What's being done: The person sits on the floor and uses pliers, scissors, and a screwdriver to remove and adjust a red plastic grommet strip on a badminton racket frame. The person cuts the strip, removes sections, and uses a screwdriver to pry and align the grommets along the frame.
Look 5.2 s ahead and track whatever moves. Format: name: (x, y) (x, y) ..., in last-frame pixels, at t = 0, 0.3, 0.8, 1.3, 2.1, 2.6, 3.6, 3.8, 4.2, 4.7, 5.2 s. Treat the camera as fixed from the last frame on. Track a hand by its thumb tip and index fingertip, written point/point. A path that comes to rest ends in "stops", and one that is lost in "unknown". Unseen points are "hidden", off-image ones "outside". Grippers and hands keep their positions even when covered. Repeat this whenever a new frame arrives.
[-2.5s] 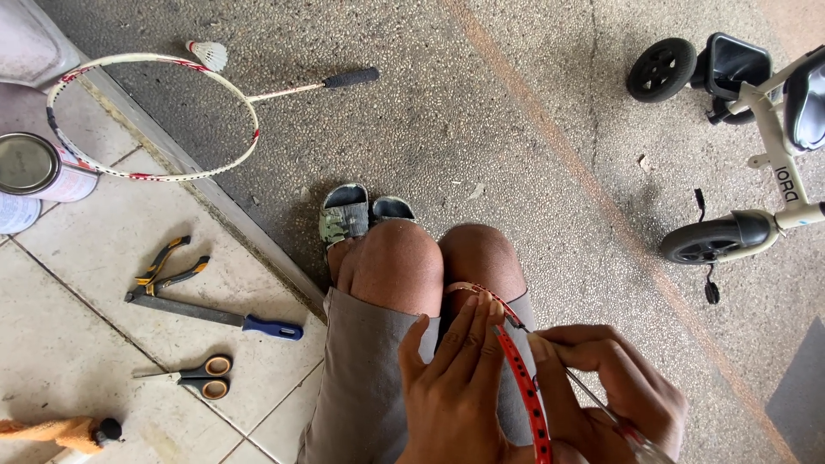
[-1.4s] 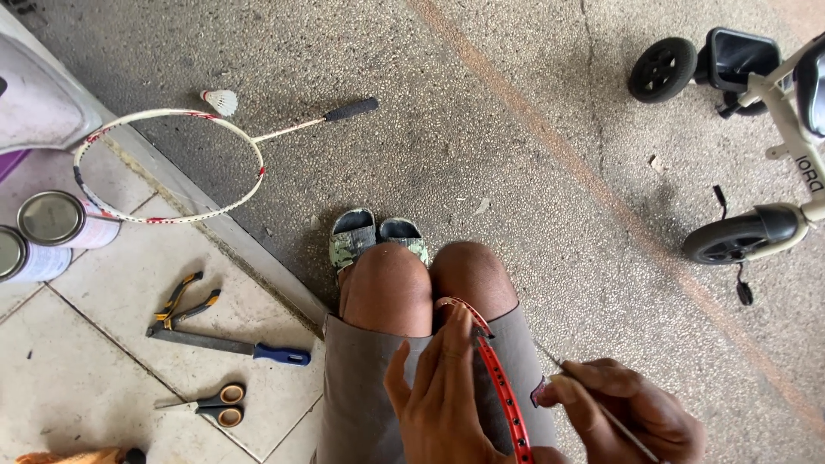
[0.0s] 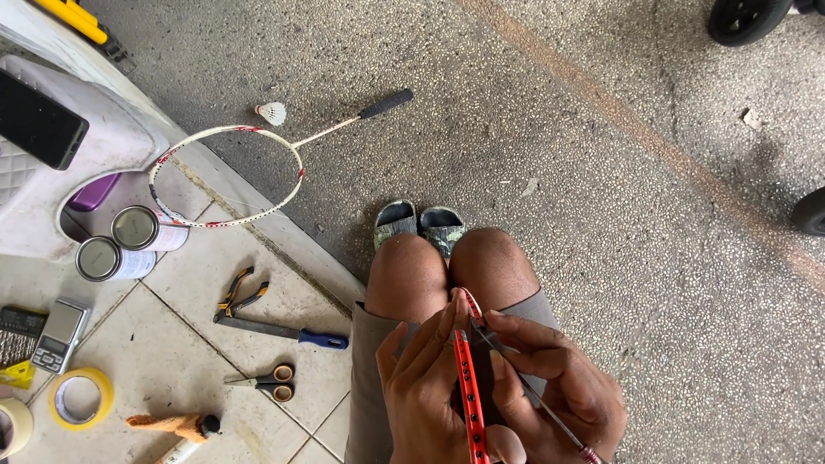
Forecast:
screwdriver with clear handle: (567, 432) (563, 434) (587, 427) (573, 434) (551, 436) (554, 438) (573, 449) (587, 441) (572, 441) (545, 446) (560, 423)
left hand: (479, 370)/(469, 302) (483, 388)/(470, 301) (486, 396)/(473, 303) (488, 400)/(471, 302) (489, 393)/(477, 305) (489, 402)/(474, 315) (485, 415)/(467, 310) (485, 408)/(465, 308) (478, 404)/(468, 309) (479, 400)/(466, 308) (506, 427)/(465, 311)
right hand: (492, 360)/(501, 370) (485, 361)/(494, 367) (504, 351)/(508, 372) (492, 356)/(500, 369) (489, 354)/(495, 371) (475, 363)/(479, 357) (498, 372)/(504, 382) (502, 360)/(504, 363) (497, 362)/(501, 363) (493, 385)/(498, 377) (487, 359)/(486, 361)

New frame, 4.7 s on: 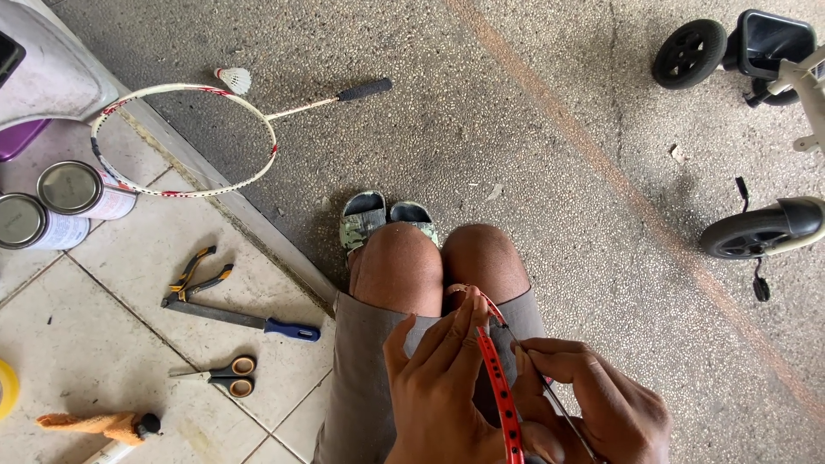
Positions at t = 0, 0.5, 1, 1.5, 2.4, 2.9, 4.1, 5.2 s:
red and white badminton racket with broken frame: (501, 389) (502, 387) (504, 387) (506, 382) (511, 393) (510, 392) (514, 390) (517, 395)
screwdriver with clear handle: (580, 436) (589, 413) (612, 422) (599, 413) (595, 401) (638, 431) (602, 413) (588, 424)
left hand: (507, 393)/(489, 301) (543, 418)/(488, 304) (518, 398)/(488, 298) (561, 444)/(489, 296) (566, 441)/(490, 290) (571, 435)/(488, 290) (571, 439)/(488, 291) (548, 404)/(493, 296)
right hand: (527, 377)/(526, 370) (513, 352)/(511, 354) (538, 359)/(533, 362) (525, 345)/(527, 358) (510, 362)/(530, 313) (618, 412)/(609, 401) (571, 398)/(560, 374) (540, 393)/(552, 377)

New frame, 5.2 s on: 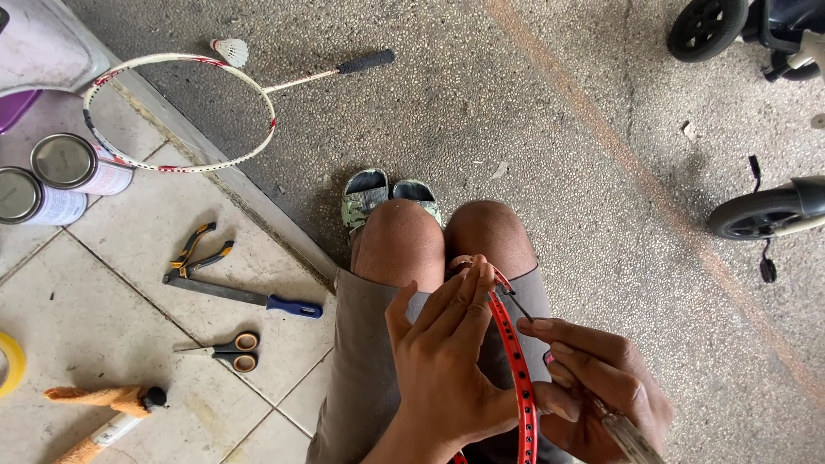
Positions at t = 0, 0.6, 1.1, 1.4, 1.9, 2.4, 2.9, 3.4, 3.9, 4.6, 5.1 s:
red and white badminton racket with broken frame: (520, 370) (520, 364) (523, 361) (516, 352) (509, 332) (512, 331) (514, 337) (510, 337) (512, 339) (511, 345) (516, 346)
screwdriver with clear handle: (592, 398) (595, 398) (588, 393) (583, 385) (588, 384) (578, 375) (576, 374) (580, 381) (592, 372) (585, 381) (587, 374)
left hand: (551, 379)/(496, 271) (540, 371)/(496, 270) (532, 373)/(496, 270) (528, 382)/(498, 272) (521, 344)/(494, 260) (523, 350)/(497, 259) (521, 353)/(497, 262) (520, 361)/(495, 262) (520, 365)/(493, 264) (527, 357)/(493, 261) (534, 372)/(497, 265)
right hand: (543, 368)/(556, 352) (568, 364)/(564, 351) (550, 364)/(551, 349) (550, 380)/(566, 352) (577, 389)/(563, 361) (541, 366)/(560, 327) (544, 341)/(538, 348) (558, 378)/(544, 340) (559, 378)/(574, 358) (546, 375)/(570, 364) (561, 346)/(558, 343)

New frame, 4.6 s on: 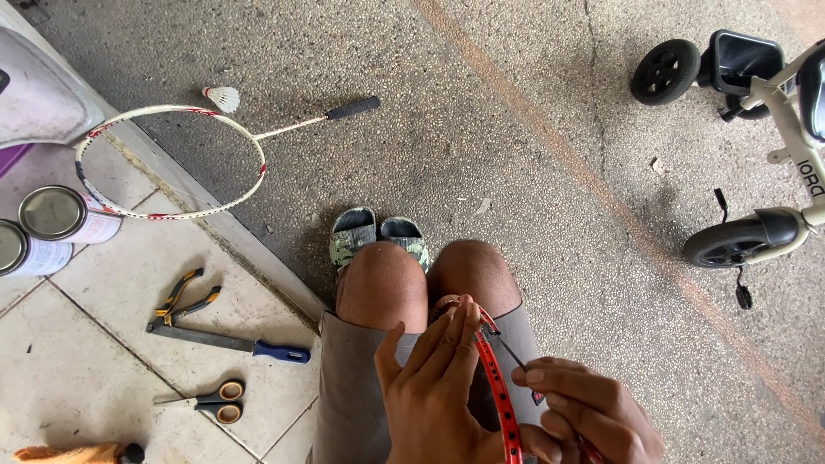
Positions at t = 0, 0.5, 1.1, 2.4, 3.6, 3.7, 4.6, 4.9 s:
red and white badminton racket with broken frame: (499, 391) (504, 392) (506, 392) (485, 412) outside (558, 453) (462, 459) outside
screwdriver with clear handle: (571, 427) (572, 419) (571, 419) (646, 391) hidden hidden (554, 453) outside
left hand: (515, 403)/(479, 307) (522, 420)/(483, 310) (528, 419)/(485, 308) outside/(523, 381) (391, 410)/(414, 378) (370, 387)/(394, 361) (403, 379)/(410, 371) (415, 404)/(422, 396)
right hand: (533, 421)/(555, 409) (546, 391)/(544, 388) (546, 411)/(545, 397) (645, 392)/(603, 337) (688, 378)/(656, 341) unknown

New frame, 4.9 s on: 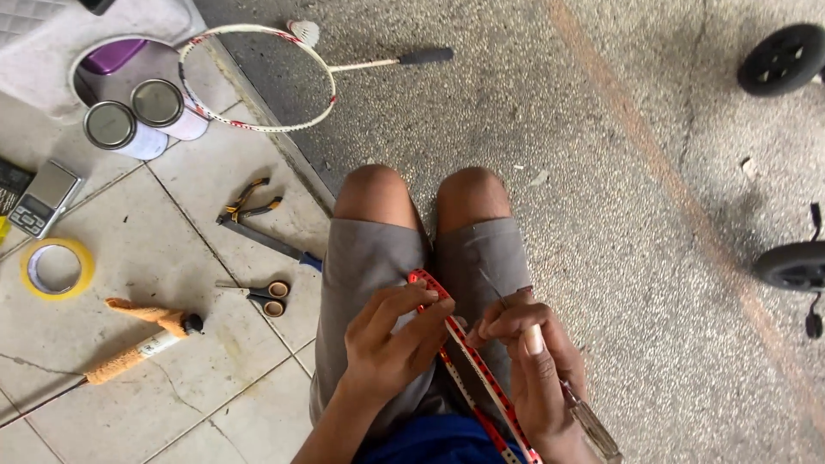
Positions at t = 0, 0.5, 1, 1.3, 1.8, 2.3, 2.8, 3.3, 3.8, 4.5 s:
red and white badminton racket with broken frame: (483, 380) (452, 391) (460, 402) stops
screwdriver with clear handle: (559, 379) (535, 386) (530, 376) (531, 384) (528, 385) (518, 396) (526, 399) (518, 394) stops
left hand: (439, 309)/(447, 301) (430, 326)/(419, 322) (431, 330)/(422, 325) stops
right hand: (534, 333)/(493, 338) (479, 336)/(488, 329) (469, 344)/(480, 346) (470, 341)/(486, 351) (467, 339)/(481, 348) (454, 335)/(471, 351) (460, 335)/(479, 354) (455, 335)/(469, 348) (461, 333)/(474, 349) (461, 313)/(469, 340)

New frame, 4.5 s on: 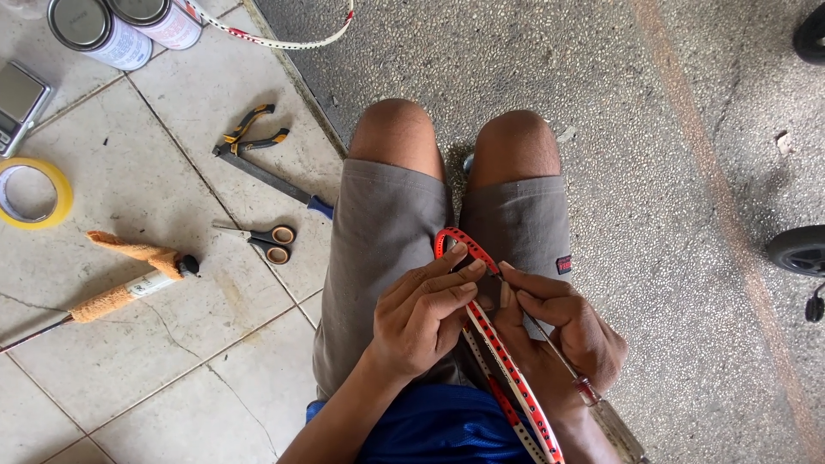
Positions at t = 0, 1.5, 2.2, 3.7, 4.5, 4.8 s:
screwdriver with clear handle: (577, 379) (597, 363) (590, 351) (592, 378) (601, 377) (606, 383)
left hand: (471, 292)/(470, 293) (474, 294)/(472, 291) (482, 292)/(475, 291) (489, 290)/(478, 286) stops
right hand: (513, 278)/(524, 310) (507, 292)/(516, 293) (513, 287)/(520, 291) (527, 302)/(535, 319) (539, 303)/(550, 324) (541, 299)/(554, 325)

